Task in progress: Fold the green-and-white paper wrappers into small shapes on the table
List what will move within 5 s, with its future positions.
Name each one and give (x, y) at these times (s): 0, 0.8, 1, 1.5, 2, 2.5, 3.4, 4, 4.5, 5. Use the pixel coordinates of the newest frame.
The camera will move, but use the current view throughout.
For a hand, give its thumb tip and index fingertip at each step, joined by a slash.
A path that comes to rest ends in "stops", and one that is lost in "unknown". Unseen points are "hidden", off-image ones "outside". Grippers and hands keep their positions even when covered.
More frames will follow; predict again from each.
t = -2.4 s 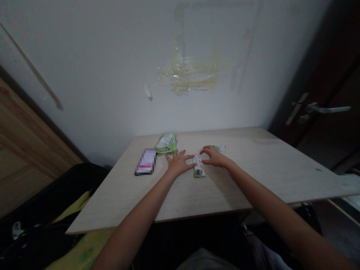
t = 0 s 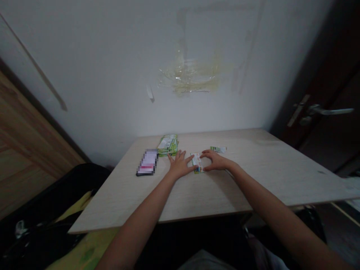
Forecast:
right hand: (204, 171)/(200, 158) (203, 161)/(202, 160) (203, 159)/(201, 158) (202, 155)/(198, 153) (201, 156)/(199, 153) (201, 160)/(200, 155) (204, 173)/(200, 155) (200, 169)/(196, 162) (200, 162)/(198, 163) (200, 162)/(198, 162)

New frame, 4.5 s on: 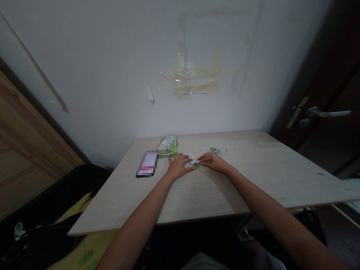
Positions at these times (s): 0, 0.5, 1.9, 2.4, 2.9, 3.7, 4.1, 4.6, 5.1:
left hand: (194, 167)/(193, 161) (193, 163)/(191, 162) (190, 164)/(192, 160) (197, 171)/(195, 161) (195, 168)/(193, 162) (192, 166)/(192, 160) (190, 161)/(188, 162) (190, 161)/(189, 152) (195, 161)/(192, 159)
right hand: (200, 164)/(198, 165) (200, 164)/(198, 164) (203, 163)/(198, 160) (203, 165)/(198, 160) (202, 170)/(198, 161) (204, 161)/(201, 159) (202, 160)/(201, 155) (201, 160)/(201, 150) (198, 161)/(199, 158)

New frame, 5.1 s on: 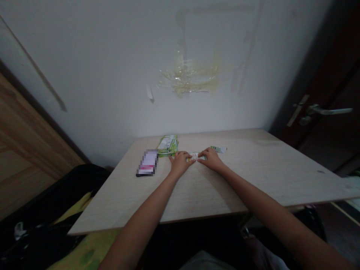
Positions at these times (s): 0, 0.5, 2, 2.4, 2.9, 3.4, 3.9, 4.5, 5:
right hand: (198, 160)/(199, 157) (205, 160)/(200, 157) (201, 162)/(198, 163) (201, 164)/(200, 165) (201, 163)/(197, 162) (196, 159)/(197, 158) stops

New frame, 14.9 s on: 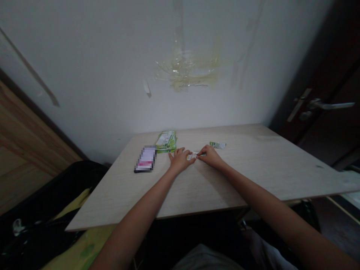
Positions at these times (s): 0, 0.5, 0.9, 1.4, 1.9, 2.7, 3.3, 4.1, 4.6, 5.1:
right hand: (198, 157)/(197, 155) (196, 158)/(198, 155) (199, 157)/(198, 152) (205, 156)/(199, 153) (207, 155)/(199, 153) (201, 154)/(198, 154) (202, 152)/(201, 152) (199, 158)/(201, 153) (201, 155)/(201, 154) (201, 155)/(200, 155)

